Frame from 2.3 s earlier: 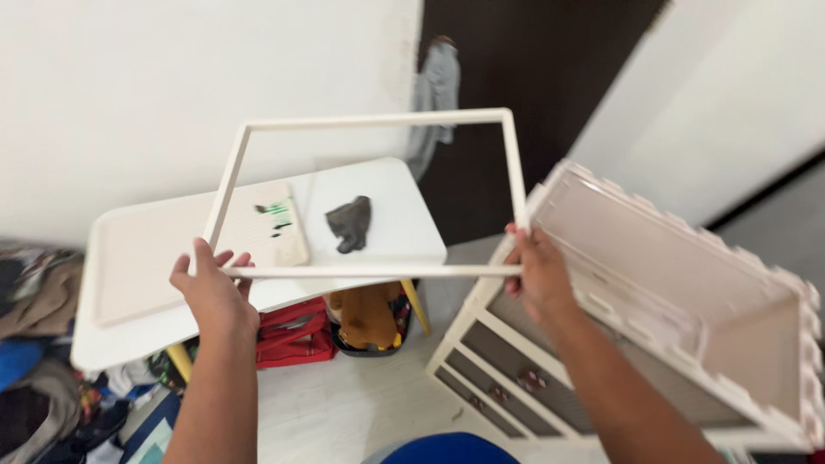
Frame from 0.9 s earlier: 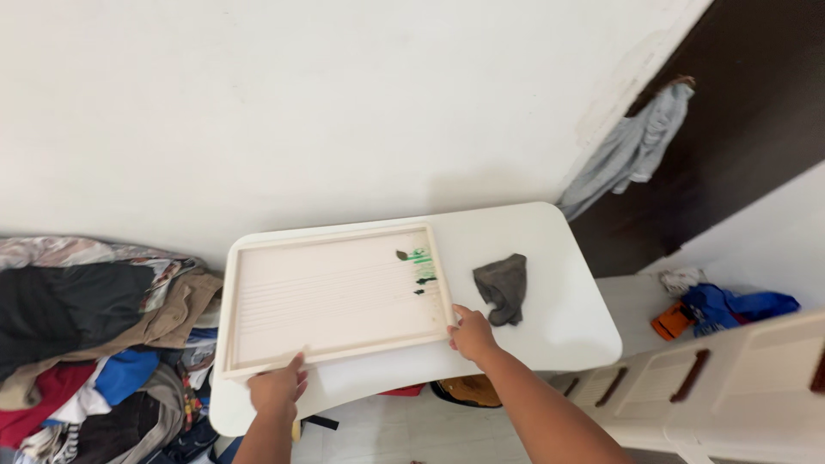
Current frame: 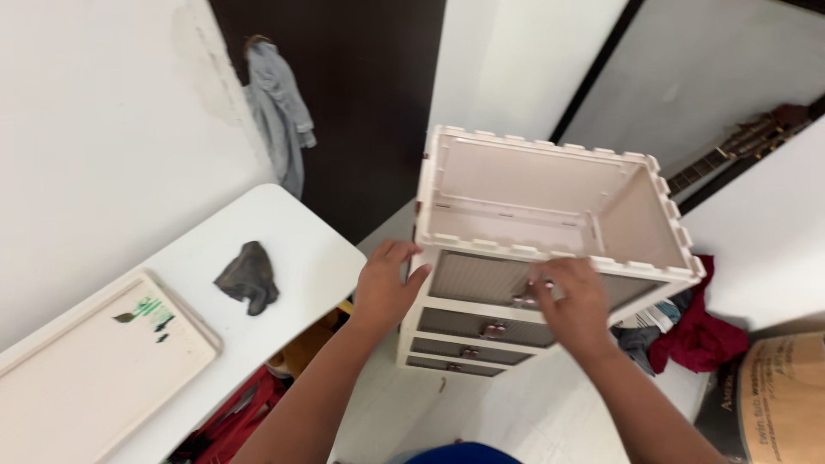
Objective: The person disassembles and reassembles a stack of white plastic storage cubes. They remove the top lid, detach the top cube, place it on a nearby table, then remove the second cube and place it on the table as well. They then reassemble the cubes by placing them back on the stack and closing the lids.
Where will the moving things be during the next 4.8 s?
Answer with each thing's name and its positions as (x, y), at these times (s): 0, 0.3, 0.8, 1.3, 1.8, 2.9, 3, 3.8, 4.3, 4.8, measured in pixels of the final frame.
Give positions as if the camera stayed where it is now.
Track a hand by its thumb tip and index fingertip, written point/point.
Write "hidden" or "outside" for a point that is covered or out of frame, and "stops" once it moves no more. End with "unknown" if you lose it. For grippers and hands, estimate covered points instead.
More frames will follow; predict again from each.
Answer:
left hand: (427, 269)/(417, 252) (477, 256)/(467, 219) (465, 256)/(442, 240) (518, 275)/(503, 256) (532, 271)/(512, 264) (423, 223)/(411, 188) (425, 221)/(411, 188) (430, 212)/(417, 188) (428, 213)/(416, 191) (525, 234)/(501, 202)
right hand: (530, 278)/(533, 265) (583, 271)/(594, 246) (585, 267)/(593, 266) (567, 285)/(578, 263) (568, 294)/(576, 270) (456, 267)/(476, 263) (453, 268)/(471, 260) (436, 268)/(433, 255) (439, 249)/(433, 239) (600, 278)/(604, 245)

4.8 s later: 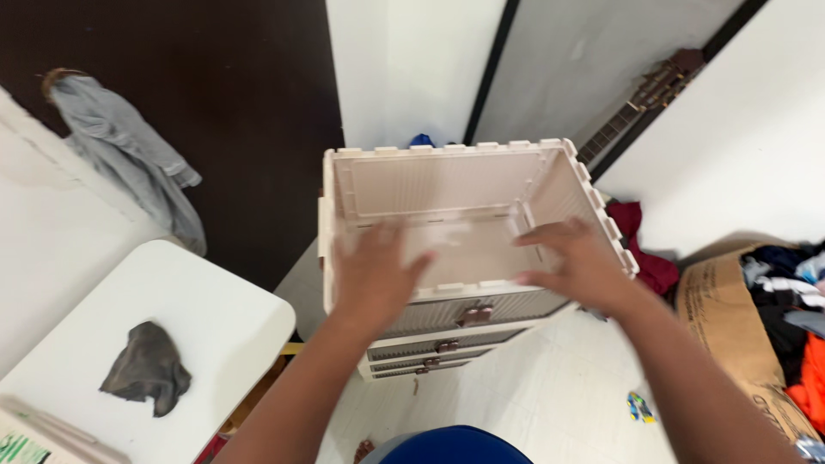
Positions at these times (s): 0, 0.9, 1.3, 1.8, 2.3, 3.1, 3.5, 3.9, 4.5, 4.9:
white foldable storage cube: (462, 235) (464, 230) (464, 231) (461, 232) (459, 232) (459, 235) (448, 235) (453, 237) (445, 236) (441, 240)
left hand: (429, 255)/(399, 219) (516, 278)/(491, 274) (511, 275)/(489, 268) (509, 275)/(485, 271) (505, 266)/(483, 260) (469, 232)/(454, 198) (454, 239)/(438, 202) (464, 208)/(457, 198) (470, 151)/(454, 151) (464, 164)/(454, 146)
right hand: (519, 285)/(518, 244) (598, 275)/(605, 256) (596, 274)/(609, 256) (599, 271)/(609, 254) (596, 266)/(604, 238) (564, 265)/(573, 250) (572, 266)/(582, 248) (583, 224)/(599, 199) (586, 196)/(589, 187) (539, 194)/(556, 143)

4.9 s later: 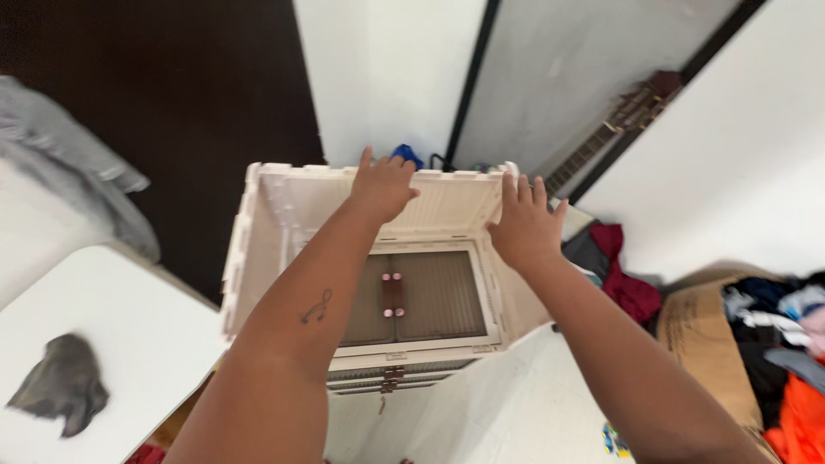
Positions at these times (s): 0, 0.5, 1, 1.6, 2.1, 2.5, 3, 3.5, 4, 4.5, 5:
white foldable storage cube: (387, 268) (395, 265) (397, 264) (397, 267) (402, 280) (399, 284) (400, 280) (398, 289) (388, 295) (400, 293) (401, 293)
left hand: (416, 190)/(407, 171) (269, 195)/(283, 157) (272, 183)/(288, 169) (311, 188)/(285, 189) (285, 184)/(279, 161) (285, 211)/(275, 167) (272, 246)/(256, 194) (275, 269)/(258, 228) (275, 270)/(259, 228) (274, 272)/(257, 233) (285, 276)/(267, 230)
right hand: (490, 225)/(509, 173) (492, 183)/(484, 166) (497, 179)/(486, 172) (489, 188)/(489, 178) (500, 256)/(490, 247) (486, 310)/(462, 283) (472, 338)/(465, 304) (581, 300)/(611, 273) (496, 315)/(506, 290) (421, 350)/(438, 315) (436, 360)/(450, 313)

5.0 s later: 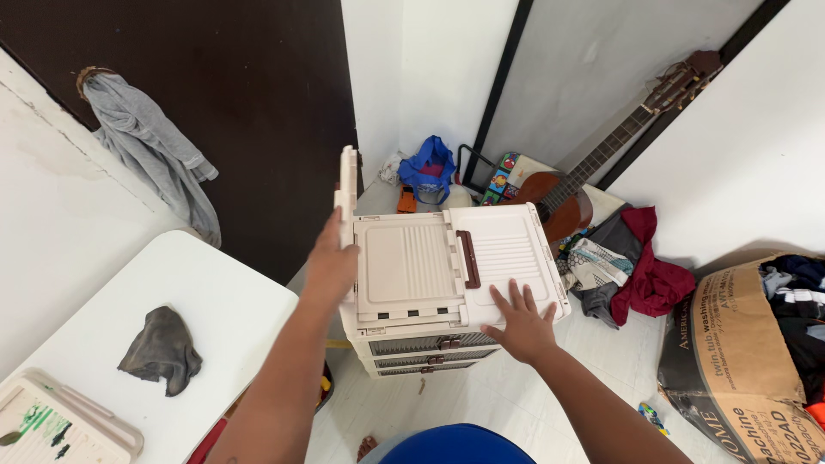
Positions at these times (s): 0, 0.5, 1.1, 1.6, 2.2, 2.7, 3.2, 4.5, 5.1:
white foldable storage cube: (451, 264) (450, 262) (450, 266) (450, 263) (451, 263) (450, 263) (445, 265) (421, 272) (426, 261)
left hand: (353, 247)/(335, 206) (448, 275)/(415, 225) (448, 291)/(418, 256) (360, 292)/(346, 287) (351, 292)/(348, 281) (338, 296)/(342, 298) (339, 291)/(346, 288) (360, 259)/(337, 244) (487, 291)/(456, 264)
right hand: (481, 328)/(492, 286) (492, 334)/(493, 284) (503, 325)/(503, 285) (534, 285)/(552, 290) (541, 284)/(560, 293) (557, 280)/(554, 290) (560, 276)/(554, 286) (537, 283)/(531, 288) (529, 273)/(519, 286)

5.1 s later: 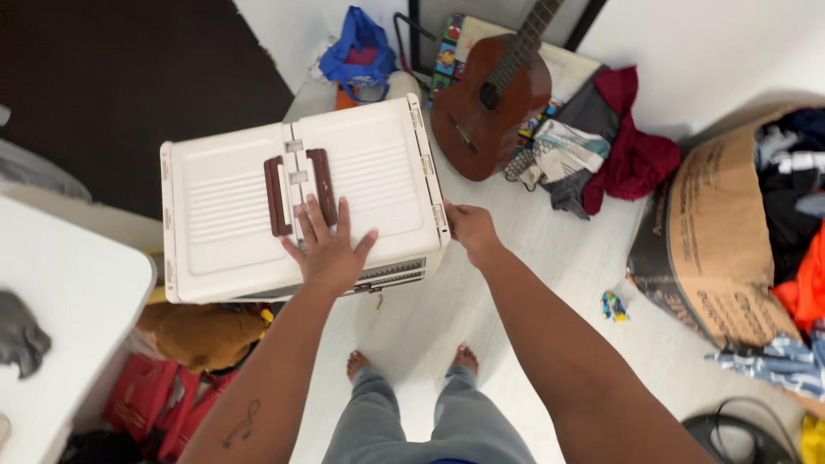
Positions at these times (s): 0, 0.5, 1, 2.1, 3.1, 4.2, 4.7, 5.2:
white foldable storage cube: (303, 200) (303, 206) (303, 208) (292, 217) (330, 200) (308, 206) (328, 202) (318, 203)
left hand: (376, 232)/(341, 199) (377, 239)/(342, 207) (377, 239)/(343, 206) (192, 267)/(197, 264) (227, 236)/(241, 248) (238, 249)/(224, 236) (216, 257)/(208, 246) (202, 257)/(204, 244)
right hand: (444, 199)/(438, 214) (446, 208)/(444, 223) (452, 173)/(462, 167) (228, 269)/(232, 222) unknown

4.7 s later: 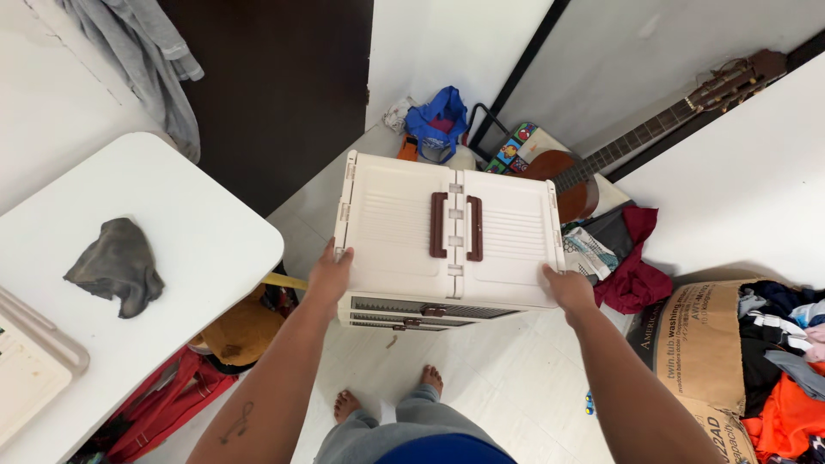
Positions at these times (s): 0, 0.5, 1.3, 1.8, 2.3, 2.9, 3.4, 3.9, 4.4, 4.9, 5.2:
white foldable storage cube: (454, 232) (454, 231) (459, 229) (462, 227) (458, 206) (332, 203) (98, 282) outside outside outside outside
left hand: (351, 250)/(332, 238) (346, 246)/(337, 234) (340, 229)/(336, 232) (341, 222)/(343, 249) (334, 206)/(322, 231) (174, 274)/(185, 294) outside outside outside outside outside
right hand: (545, 267)/(553, 281) (554, 254)/(557, 273) (573, 246)/(553, 262) (580, 250)/(566, 265) (579, 229)/(560, 242) (479, 186)/(455, 186) (291, 200)/(279, 204) (83, 275)/(107, 276) (47, 296)/(87, 290) (54, 299)/(79, 288) (47, 302)/(75, 286)

